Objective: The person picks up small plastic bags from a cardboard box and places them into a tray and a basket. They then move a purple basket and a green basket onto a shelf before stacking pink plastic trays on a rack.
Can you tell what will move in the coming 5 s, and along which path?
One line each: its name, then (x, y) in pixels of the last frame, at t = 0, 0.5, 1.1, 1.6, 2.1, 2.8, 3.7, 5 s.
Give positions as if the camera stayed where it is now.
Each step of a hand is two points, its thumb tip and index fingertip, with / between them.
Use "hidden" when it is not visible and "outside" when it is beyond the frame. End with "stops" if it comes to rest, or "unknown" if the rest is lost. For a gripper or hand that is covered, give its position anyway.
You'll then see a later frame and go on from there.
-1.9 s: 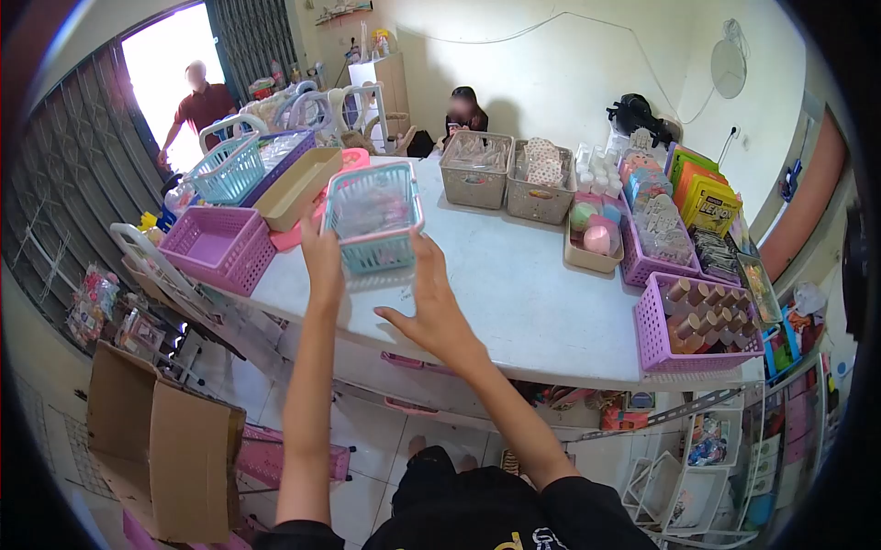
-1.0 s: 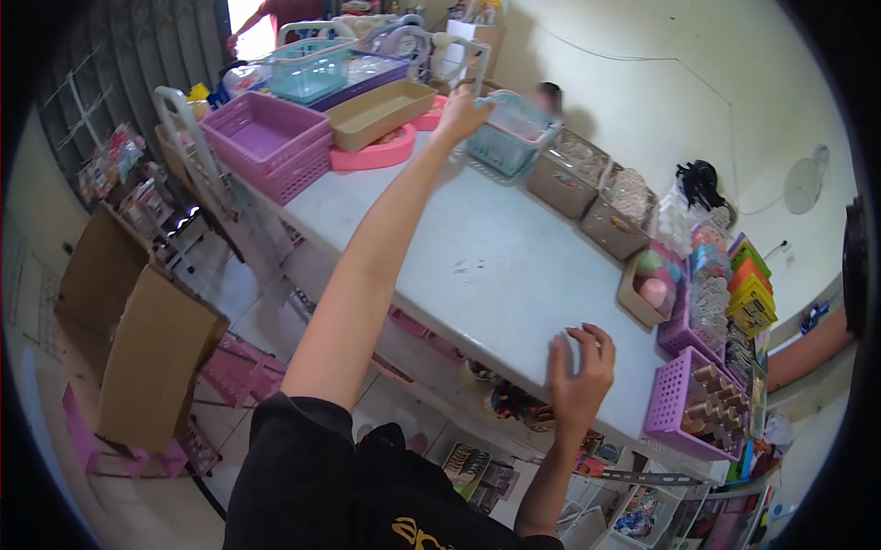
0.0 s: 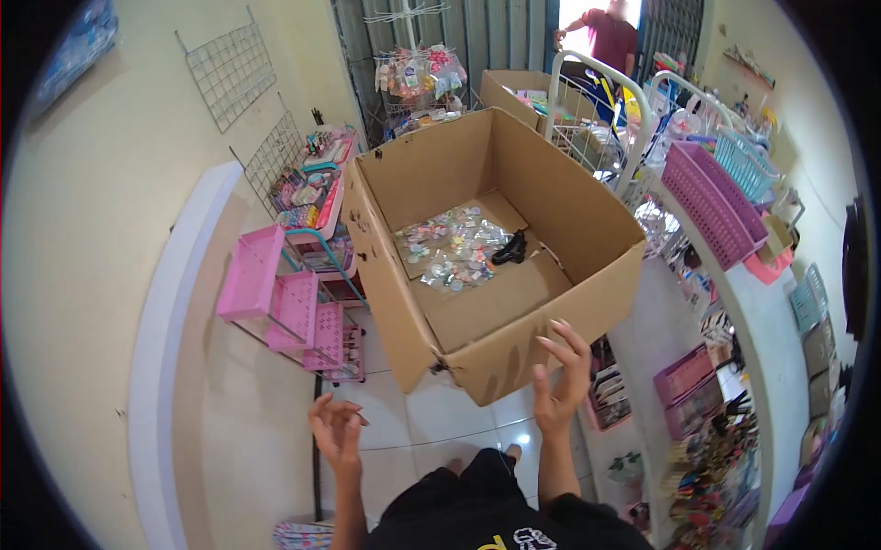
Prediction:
small clear bag with yellow trinket: hidden hidden hidden hidden (524, 260) (462, 215) (390, 243) hidden
left hand: (353, 417)/(332, 393) (314, 251)/(302, 230) (405, 235)/(392, 225) (403, 249)/(398, 244) (444, 156)/(446, 160) (359, 110)/(376, 107) (359, 136)/(379, 134) (463, 205)/(470, 206)
right hand: (540, 358)/(553, 338) (483, 333)/(488, 343) (501, 315)/(505, 331) (514, 323)/(507, 335) (499, 233)/(515, 232) (395, 117)/(401, 119) (412, 229)/(404, 214) (751, 197)/(772, 198)

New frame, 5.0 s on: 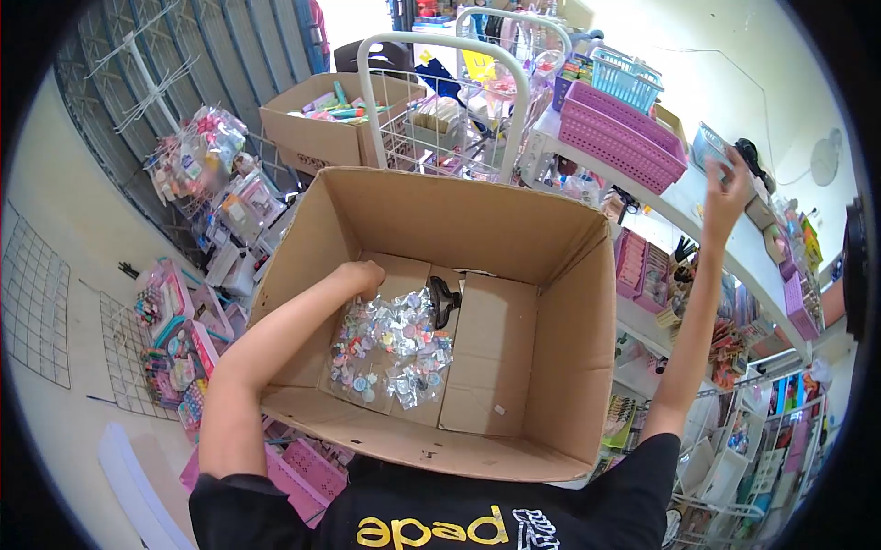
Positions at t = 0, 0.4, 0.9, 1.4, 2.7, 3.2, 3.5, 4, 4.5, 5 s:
small clear bag with orange and yellow trinket: hidden (361, 291) (470, 311) (662, 287) (643, 428) (771, 295) (789, 230) (769, 173) (762, 174) (748, 177)
left hand: (366, 297)/(369, 289) (357, 294)/(365, 282) (468, 297)/(457, 294) (423, 320)/(417, 294) (661, 479)/(669, 466) (770, 271)/(776, 260) (748, 201)/(750, 196) (737, 178)/(741, 157) (740, 186)/(743, 165) (737, 181)/(746, 166)
right hand: (710, 155)/(725, 147) (502, 317)/(501, 294) (482, 326)/(483, 323) (670, 292)/(660, 288) (645, 436)/(648, 417) (773, 297)/(776, 288) (791, 233)/(795, 229) (770, 175)/(773, 172) (767, 176)/(766, 172) (754, 183)/(751, 178)

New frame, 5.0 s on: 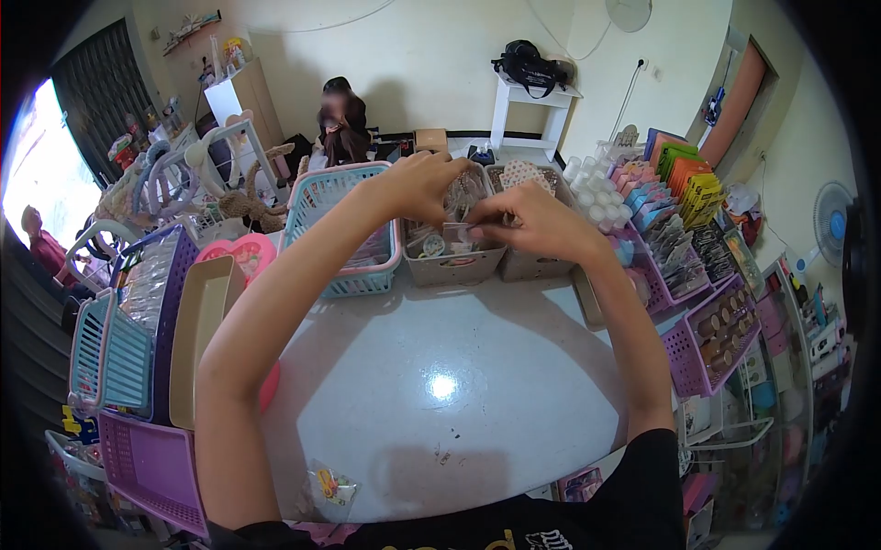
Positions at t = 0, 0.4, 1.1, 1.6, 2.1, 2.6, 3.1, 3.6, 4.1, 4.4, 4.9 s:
small clear bag with orange and yellow trinket: (461, 234) (439, 240) hidden hidden hidden hidden hidden hidden hidden hidden hidden
left hand: (452, 234)/(469, 168) (448, 225)/(469, 168) (447, 218)/(460, 169) (410, 354)/(420, 322) unknown
right hand: (485, 237)/(474, 224) (468, 243)/(453, 233) (468, 241)/(451, 235) (438, 443)/(436, 404) unknown

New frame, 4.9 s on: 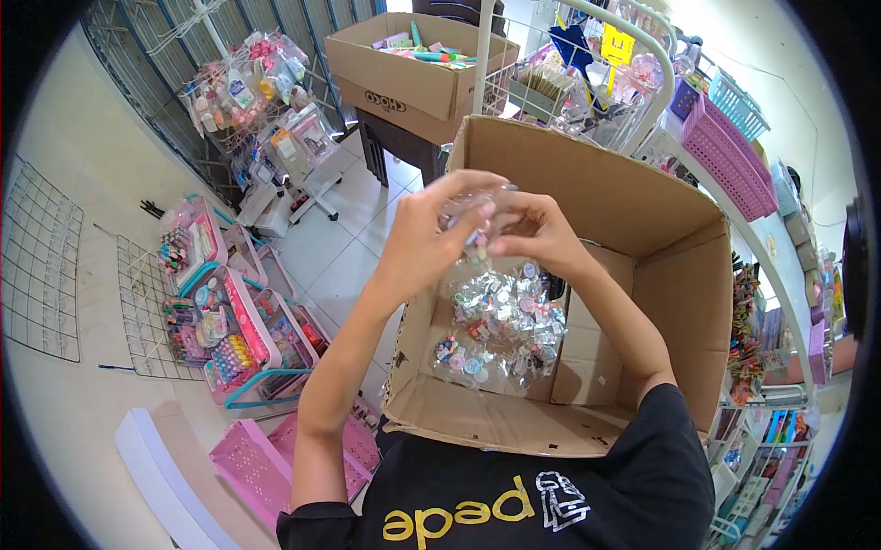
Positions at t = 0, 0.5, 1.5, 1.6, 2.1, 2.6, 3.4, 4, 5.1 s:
bunch of small clear bags of colorful trinkets: (475, 227) (414, 205) (442, 310) (435, 306) (402, 316) (386, 320) (395, 341) (403, 346) (411, 350)
left hand: (497, 223)/(499, 187) (400, 178)/(418, 152) (393, 227)/(476, 232) (377, 235)/(456, 238) (381, 285)/(419, 246) (354, 296)/(395, 236) (387, 329)/(406, 266) (388, 336)/(409, 260) (346, 302)/(425, 263)
right hand: (490, 236)/(480, 219) (461, 305)/(463, 284) (491, 301)/(464, 240) (489, 296)/(471, 245) (482, 331)/(474, 316) (456, 353)/(449, 342) (516, 256)/(517, 250) (446, 254)/(451, 245) (443, 360)/(416, 310)

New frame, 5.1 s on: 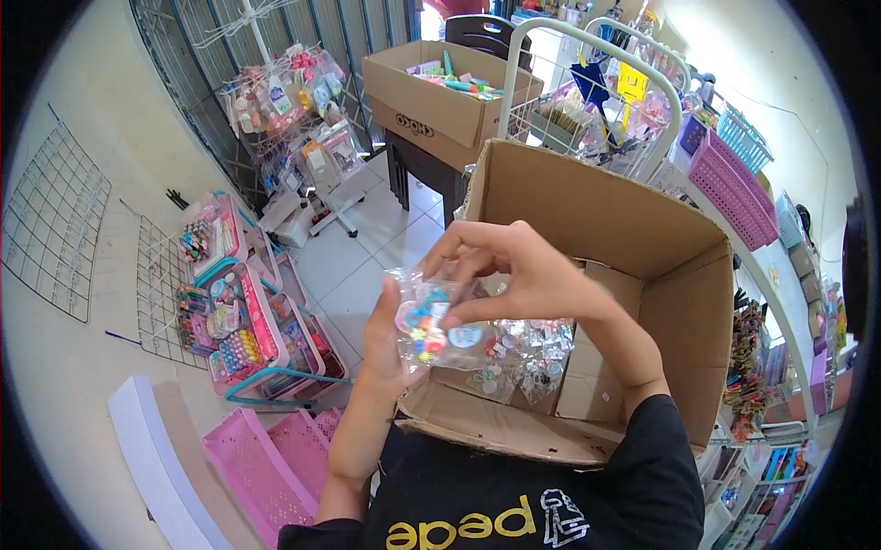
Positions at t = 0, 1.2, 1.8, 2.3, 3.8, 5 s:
bunch of small clear bags of colorful trinkets: (429, 324) (421, 330) (414, 318) (431, 330) (566, 544) (734, 501)
left hand: (377, 275)/(447, 257) (403, 313)/(438, 262) (403, 304)/(418, 255) (422, 315)/(446, 263) (560, 544)/(616, 480) (733, 511)/(739, 491)
right hand: (458, 332)/(439, 284) (501, 294)/(503, 280) (459, 393)/(432, 328) (500, 350)/(482, 331) outside/(690, 519) (717, 518)/(760, 480)

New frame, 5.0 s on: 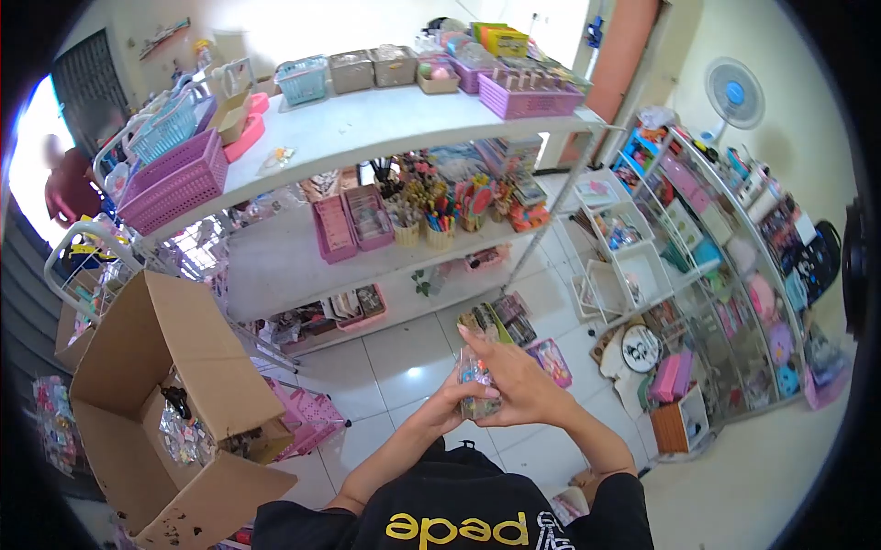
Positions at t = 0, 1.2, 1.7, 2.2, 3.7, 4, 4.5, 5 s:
bunch of small clear bags of colorful trinkets: (476, 382) (373, 122) (398, 92) (422, 75) (366, 99) stops
long beige plastic tray: (231, 118) (231, 118) (230, 111) (265, 86) (371, 125) stops
left hand: (493, 392)/(491, 348) (386, 119)/(328, 103) (242, 130)/(239, 120) (280, 101)/(279, 91) (370, 115)/(360, 83) (365, 109)/(355, 89) (367, 112)/(358, 95) (360, 112)/(345, 93)
right hand: (481, 417)/(468, 332) (383, 137)/(360, 122) (402, 94)/(394, 90) (422, 79)/(417, 72) (378, 114)/(366, 83) (381, 110)/(366, 81) (379, 101)/(358, 73) (378, 98)/(366, 67)

